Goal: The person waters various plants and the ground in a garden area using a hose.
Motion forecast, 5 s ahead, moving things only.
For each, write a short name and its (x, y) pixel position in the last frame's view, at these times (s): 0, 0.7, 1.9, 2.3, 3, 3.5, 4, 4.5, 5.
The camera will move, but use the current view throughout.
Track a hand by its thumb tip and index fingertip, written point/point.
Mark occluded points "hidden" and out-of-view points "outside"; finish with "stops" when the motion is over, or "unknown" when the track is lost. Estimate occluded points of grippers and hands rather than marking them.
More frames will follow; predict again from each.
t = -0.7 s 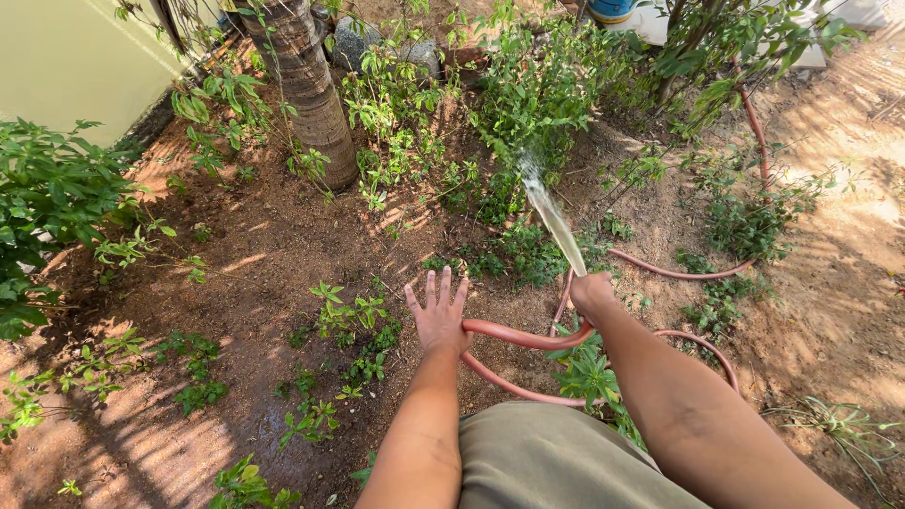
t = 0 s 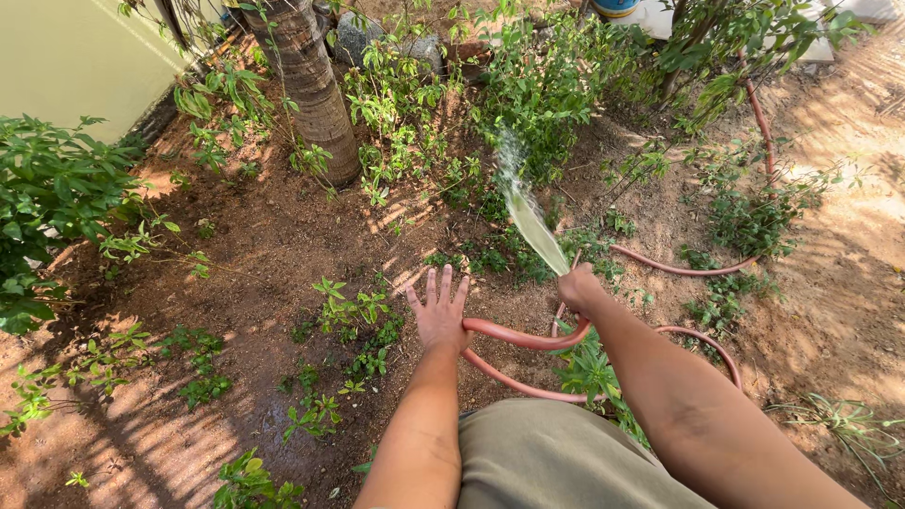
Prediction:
right hand: (574, 272)/(602, 270) (571, 268)/(598, 263) (568, 291)/(582, 296) (582, 292)/(598, 301) (572, 287)/(588, 289) (554, 263)/(571, 257) (573, 282)/(592, 285) (579, 281)/(601, 288) (579, 271)/(606, 274)

